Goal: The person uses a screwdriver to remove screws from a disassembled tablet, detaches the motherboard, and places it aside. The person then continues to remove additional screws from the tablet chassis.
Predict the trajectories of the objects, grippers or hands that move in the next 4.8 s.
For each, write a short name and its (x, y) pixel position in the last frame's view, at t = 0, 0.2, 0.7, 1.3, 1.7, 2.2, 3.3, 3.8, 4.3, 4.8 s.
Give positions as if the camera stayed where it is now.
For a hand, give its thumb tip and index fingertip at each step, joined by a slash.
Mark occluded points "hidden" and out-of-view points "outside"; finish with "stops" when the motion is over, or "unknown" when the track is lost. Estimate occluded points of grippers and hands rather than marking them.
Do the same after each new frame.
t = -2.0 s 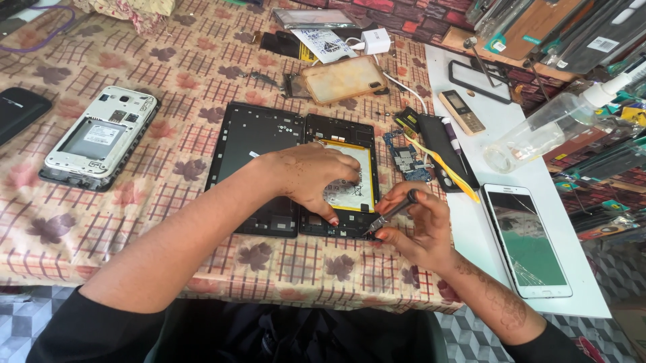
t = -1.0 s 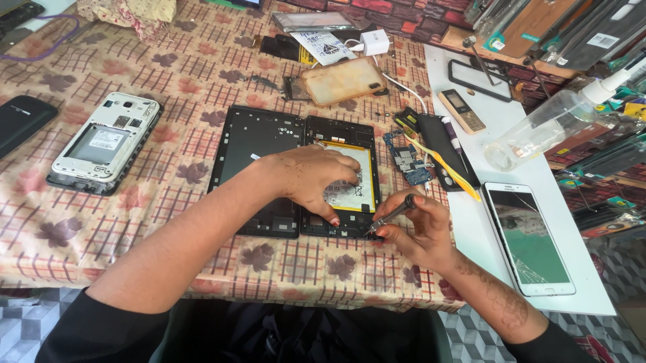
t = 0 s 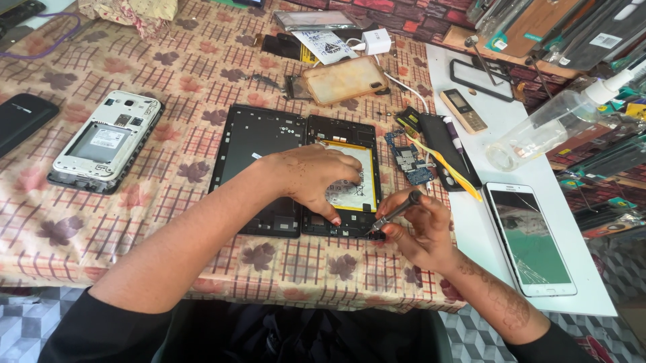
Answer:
black and silver precision screwdriver: (393, 215) (395, 208) (393, 212) (394, 204) (399, 202) (406, 201) (365, 189) (365, 190) (363, 203) (365, 196)
left hand: (332, 225)/(354, 182) (332, 225)/(354, 181) (333, 225)/(354, 182) (334, 226)/(357, 199) (350, 239)/(364, 220) (332, 213)/(332, 203) (285, 166)/(267, 150) (283, 167)/(261, 148) (310, 167)/(294, 151) (317, 187)/(305, 165)
right hand: (382, 230)/(417, 193) (385, 234)/(419, 183) (381, 228)/(420, 184) (389, 219)/(418, 173) (395, 215)/(428, 167) (400, 211)/(441, 173) (357, 206)/(383, 147) (357, 207)/(381, 150) (356, 219)/(369, 183) (362, 209)/(382, 169)

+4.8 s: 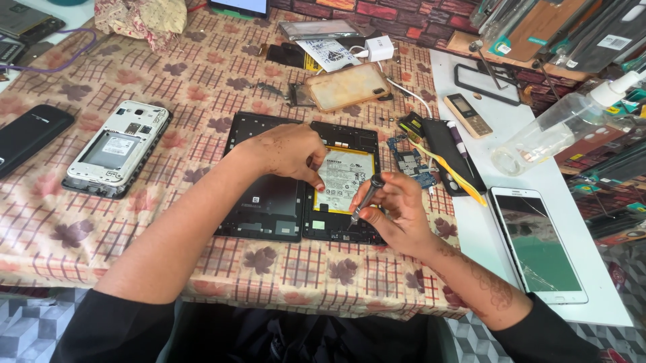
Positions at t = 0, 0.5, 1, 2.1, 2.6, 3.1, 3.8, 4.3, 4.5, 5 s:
left hand: (319, 193)/(307, 172) (325, 190)/(341, 153) (326, 191)/(335, 161) (326, 192)/(336, 162) (325, 192)/(335, 162) (325, 192)/(336, 162) (338, 227)/(348, 214) (336, 230)/(347, 222) stops
right hand: (362, 215)/(380, 175) (365, 209)/(379, 169) (365, 214)/(376, 175) (364, 218)/(377, 179) (361, 218)/(377, 180) (370, 209)/(376, 173) (378, 204)/(394, 165) (375, 204)/(388, 169) stops

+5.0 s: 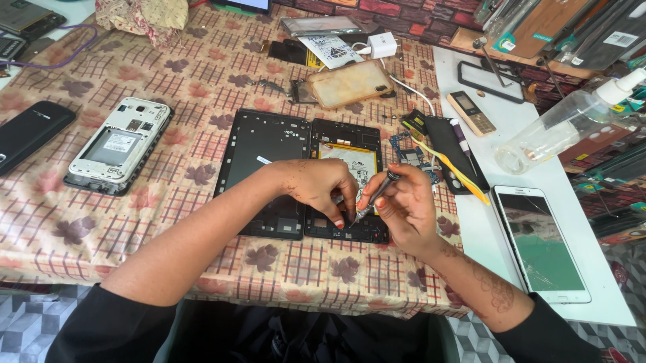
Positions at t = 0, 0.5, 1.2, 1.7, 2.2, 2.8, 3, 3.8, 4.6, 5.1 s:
black and silver precision screwdriver: (373, 199) (368, 204) (370, 203) (377, 194) (369, 192) (368, 192) (368, 192) (365, 192) (359, 193) (341, 187)
left hand: (337, 228)/(349, 220) (339, 229)/(350, 221) (340, 229)/(348, 219) (340, 223)/(345, 217) (286, 153)/(274, 148) (278, 156)/(284, 152) (280, 166)/(288, 160) (314, 166)/(310, 155) (322, 173)/(313, 161) (322, 177)/(318, 163)
right hand: (378, 202)/(389, 167) (369, 212)/(385, 178) (373, 211)/(388, 171) (379, 202)/(408, 165) (368, 202)/(397, 171) (368, 202)/(396, 170) (368, 202)/(396, 170) (359, 207)/(387, 173) (359, 204)/(377, 169) (334, 201)/(346, 158)

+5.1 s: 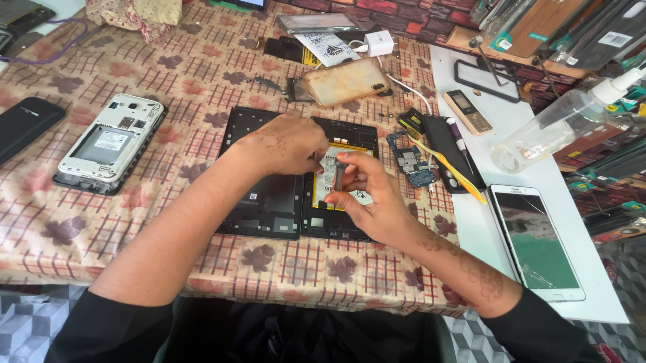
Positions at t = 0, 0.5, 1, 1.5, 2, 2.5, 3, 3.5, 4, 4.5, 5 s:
black and silver precision screwdriver: (337, 185) (347, 182) (351, 183) (351, 183) (347, 184) (347, 183) (346, 184) (352, 183) (347, 181) (336, 187) (330, 178)
left hand: (318, 174)/(314, 161) (320, 190)/(324, 172) (323, 202)/(321, 185) (328, 204)/(333, 193) (328, 208)/(326, 193) (327, 209)/(323, 194) (326, 211)/(322, 196) (323, 212)/(320, 196) (301, 178)/(306, 169) (276, 162)/(279, 156) (273, 166)/(283, 159)
right hand: (330, 199)/(342, 156) (343, 193)/(359, 151) (349, 194)/(373, 148) (353, 192)/(369, 152) (352, 192)/(363, 152) (349, 195)/(364, 152) (342, 200)/(360, 157) (355, 189)/(374, 148) (350, 189)/(380, 152) (336, 199)/(361, 170) (332, 189)/(353, 145)

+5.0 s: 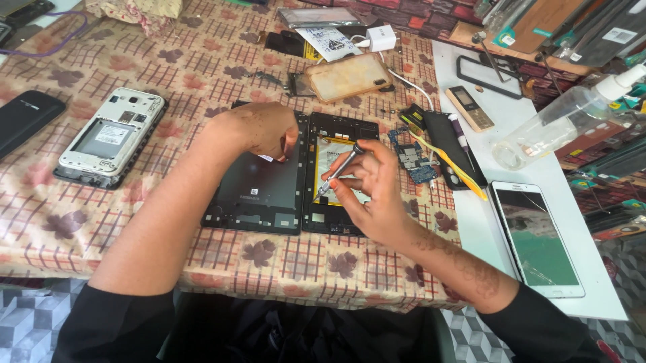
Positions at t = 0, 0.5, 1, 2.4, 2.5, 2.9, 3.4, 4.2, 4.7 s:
black and silver precision screwdriver: (334, 175) (313, 174) (324, 169) (321, 182) (324, 180) (324, 179) (324, 177) (326, 179) (331, 177)
left hand: (276, 162)/(286, 156) (276, 151)/(284, 145) (286, 163)/(288, 150) (301, 181)/(310, 174) (299, 182)/(309, 174) (304, 193)/(313, 180) (305, 200)/(308, 184) (308, 200)/(313, 185) (301, 206)/(311, 196)
right hand: (336, 186)/(358, 142) (310, 186)/(318, 143) (317, 182)/(339, 134) (320, 202)/(334, 159) (319, 194)/(337, 148) (318, 193)/(335, 151) (325, 187)/(344, 140) (322, 188)/(338, 145) (333, 183)/(351, 137)

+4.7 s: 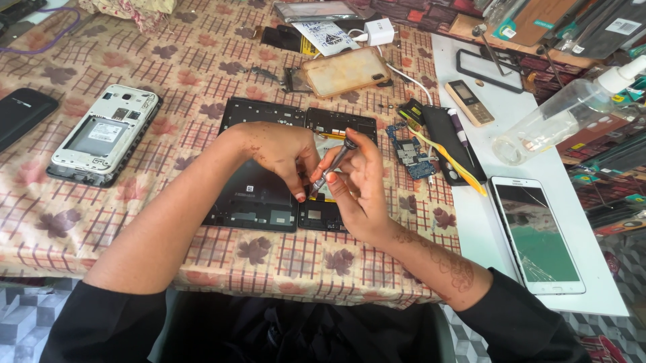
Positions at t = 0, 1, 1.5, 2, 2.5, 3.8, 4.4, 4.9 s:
black and silver precision screwdriver: (327, 172) (325, 175) (327, 174) (325, 186) (321, 189) (322, 187) (319, 188) (320, 182)
left hand: (298, 202)/(308, 192) (297, 202)/(302, 189) (297, 204)/(306, 194) (285, 171)/(287, 160) (281, 154)/(260, 144) (293, 147)/(264, 145) (279, 133)/(255, 106) (289, 113)/(257, 105)
right hand: (329, 178)/(347, 131) (326, 180)/(340, 136) (328, 180)/(347, 134) (326, 197)/(338, 150) (322, 198)/(331, 156) (323, 194)/(336, 152) (317, 201)/(328, 161) (320, 194)/(340, 148)

